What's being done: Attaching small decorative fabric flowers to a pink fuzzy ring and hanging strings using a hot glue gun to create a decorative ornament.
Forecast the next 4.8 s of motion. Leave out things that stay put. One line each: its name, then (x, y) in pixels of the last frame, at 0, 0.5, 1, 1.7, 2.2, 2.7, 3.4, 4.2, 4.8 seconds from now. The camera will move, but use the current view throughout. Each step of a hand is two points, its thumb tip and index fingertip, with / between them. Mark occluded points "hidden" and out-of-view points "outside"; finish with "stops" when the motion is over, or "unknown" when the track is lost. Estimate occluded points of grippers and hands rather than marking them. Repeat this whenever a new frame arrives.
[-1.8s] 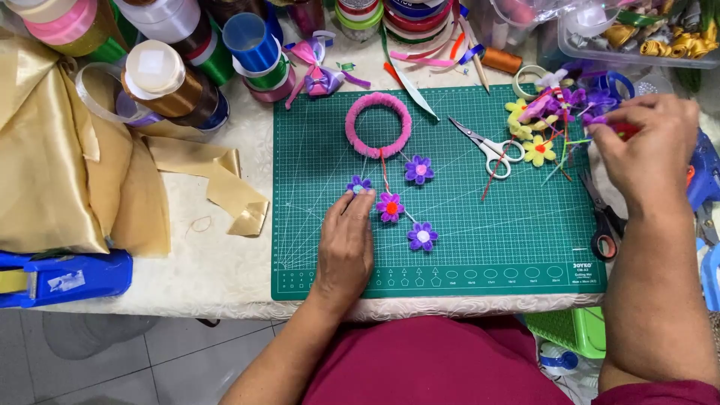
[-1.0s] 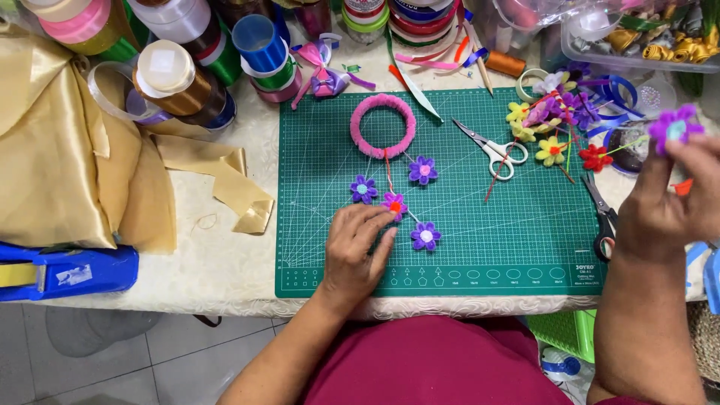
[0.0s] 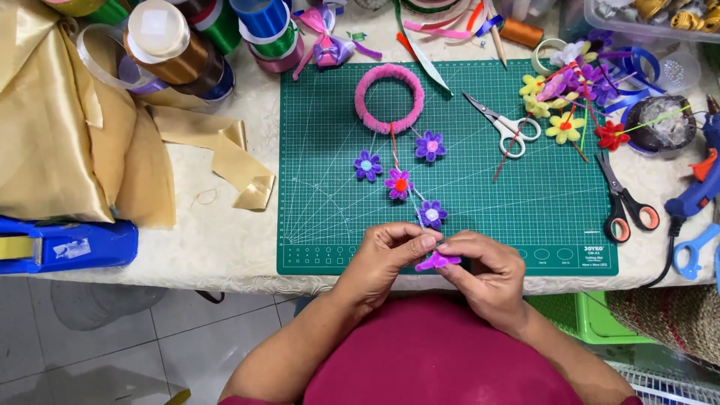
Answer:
magenta flower with light blue center: (438, 261) (424, 258) (425, 242) (415, 240) (416, 261) (393, 250) (384, 206) (392, 213) (388, 218)
left hand: (439, 236)/(438, 239) (430, 238)/(426, 238) (429, 248)/(420, 233) (415, 231)/(409, 225) (417, 249)/(415, 247) (400, 241)/(399, 238) (376, 198)/(379, 190) (381, 204)/(387, 199) (351, 152)/(356, 143)
right hand: (437, 263)/(440, 250) (429, 251)/(431, 247) (426, 241)/(424, 238) (418, 243)/(412, 243) (426, 224)/(425, 205) (411, 196)/(411, 203) (404, 143)/(401, 148) (401, 153)/(400, 154) (396, 156)/(393, 156)

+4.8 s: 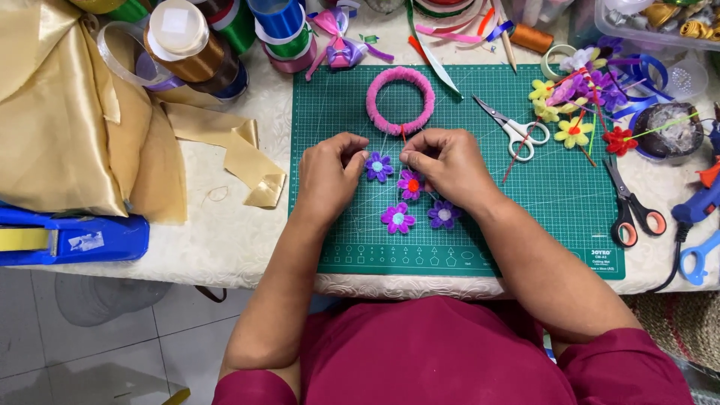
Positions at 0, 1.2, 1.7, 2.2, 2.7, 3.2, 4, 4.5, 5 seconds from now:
pink fuzzy ring with hanging flowers: (401, 101) (402, 100) (404, 102) (407, 107) (432, 43) (456, 40) outside outside outside
magenta flower with light blue center: (397, 218) (477, 143) (453, 156) (460, 156) (486, 134) (521, 126) (564, 3) (563, 9) (554, 7)
left hand: (361, 152)/(367, 143) (407, 127)/(409, 113) (400, 127)/(409, 122) (381, 102)/(373, 102) (393, 48)/(394, 40) (412, 54)/(408, 42) outside outside outside
right hand: (406, 157)/(403, 157) (465, 128)/(461, 125) (448, 141)/(442, 135) (449, 141)/(445, 132) (481, 108)/(479, 103) (517, 100)/(517, 94) outside outside (485, 4)/outside

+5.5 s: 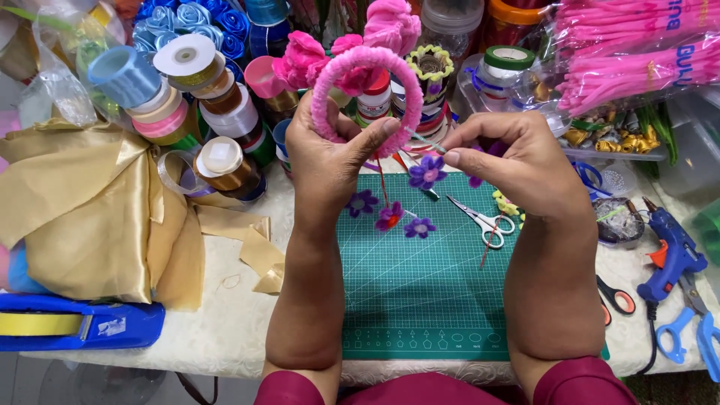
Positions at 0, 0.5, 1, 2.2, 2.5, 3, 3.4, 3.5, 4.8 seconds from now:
pink fuzzy ring with hanging flowers: (367, 102) (369, 109) (382, 147) (418, 161) (418, 161) (398, 149) (400, 146) (401, 148) (385, 142)
magenta flower with light blue center: (481, 169) (460, 194) (468, 225) (471, 243) (470, 250) (461, 237) (454, 244) (456, 246) (451, 242)
left hand: (396, 120)/(355, 82) (392, 129)/(352, 84) (411, 192)/(362, 153) (434, 207)/(397, 167) (436, 205)/(397, 166) (424, 195)/(378, 156) (427, 192)/(382, 153) (427, 194)/(382, 153) (413, 184)/(371, 144)
right hand: (444, 155)/(441, 151) (431, 180)/(425, 180) (433, 213)/(427, 205) (440, 220)/(434, 220) (438, 223)/(435, 222) (443, 215)/(439, 217) (432, 220)/(431, 218) (435, 222)/(431, 218) (424, 216)/(429, 202)

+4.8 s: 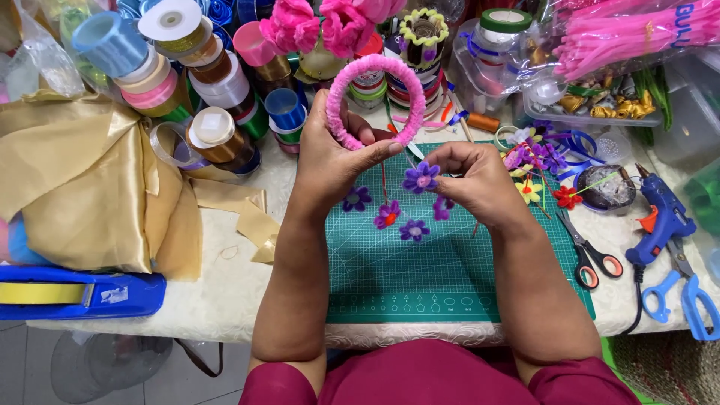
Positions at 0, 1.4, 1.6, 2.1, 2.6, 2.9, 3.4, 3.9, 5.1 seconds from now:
pink fuzzy ring with hanging flowers: (376, 105) (376, 105) (380, 108) (382, 111) (384, 112) (383, 113) (381, 119) (382, 157) (384, 157)
magenta flower with light blue center: (442, 207) (448, 210) (450, 208) (448, 205) (451, 205) (453, 202) (445, 216) (428, 228) (417, 225)
left hand: (404, 147)/(361, 108) (404, 143)/(361, 112) (402, 148)/(361, 114) (404, 156)/(363, 116) (404, 152)/(364, 117) (404, 150)/(365, 119) (401, 159)/(362, 117) (388, 170)/(370, 142) (400, 202)/(375, 164)
right hand: (416, 181)/(421, 169) (420, 177)/(414, 167) (423, 178)/(414, 168) (422, 173)/(416, 161) (427, 173)/(420, 167) (445, 161)/(424, 164) (414, 185)/(415, 165) (404, 201)/(406, 185) (402, 195)/(406, 176)

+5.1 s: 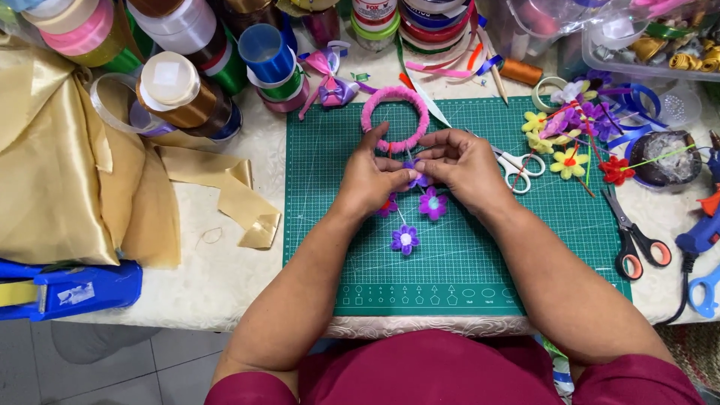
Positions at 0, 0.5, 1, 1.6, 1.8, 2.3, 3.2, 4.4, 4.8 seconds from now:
magenta flower with light blue center: (433, 204) (430, 205) (431, 205) (429, 204) (429, 204) (428, 202) (450, 228) stops
blue hot glue gun: (708, 219) (708, 219) (708, 219) (708, 219) (708, 219) (708, 219) (708, 219) outside outside
left hand: (412, 175)/(382, 126) (410, 175)/(383, 125) (408, 175)/(380, 125) (410, 174)/(382, 124) (410, 174)/(381, 123) (411, 173)/(381, 126) (370, 133)/(356, 101) (365, 135)/(353, 105) (365, 135)/(351, 106)
right hand: (416, 168)/(421, 142) (427, 199)/(420, 173) (430, 200)/(421, 170) (420, 187)/(416, 161) (419, 191)/(417, 160) (420, 195)/(418, 160) (520, 195)/(536, 178) (713, 237)/outside (690, 260)/(700, 215)

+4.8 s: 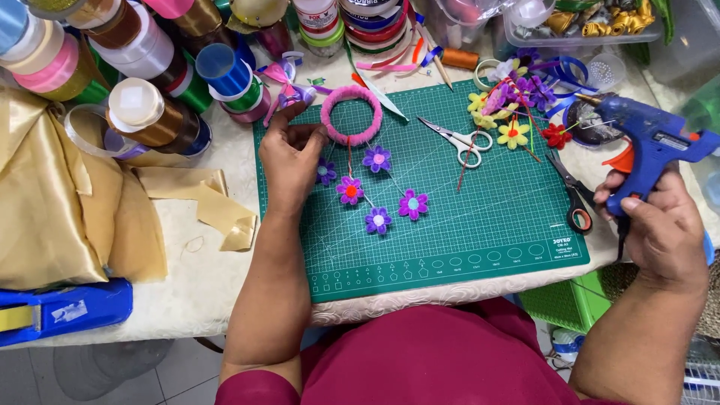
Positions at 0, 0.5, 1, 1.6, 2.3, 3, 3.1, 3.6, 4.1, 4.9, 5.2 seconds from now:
blue hot glue gun: (650, 139) (665, 136) (661, 133) (648, 127) (654, 130) (640, 130) stops
left hand: (323, 128)/(307, 104) (322, 128)/(306, 105) (311, 125)/(294, 101) (312, 128)/(296, 104) (329, 138)/(317, 118) (340, 150)/(327, 125) (349, 154)/(332, 125) (354, 172)/(333, 119) (355, 165)/(330, 119) (363, 183)/(331, 115) (364, 179)/(329, 116)
right hand: (626, 200)/(630, 160) (646, 184)/(647, 164) (650, 163)/(650, 145) (635, 163)/(642, 183) (642, 167)/(650, 176) (621, 189)/(634, 170) (499, 216)/(505, 190) (379, 201)/(390, 201) (393, 168)/(388, 165) (391, 150)/(383, 147) (377, 168)/(370, 164)

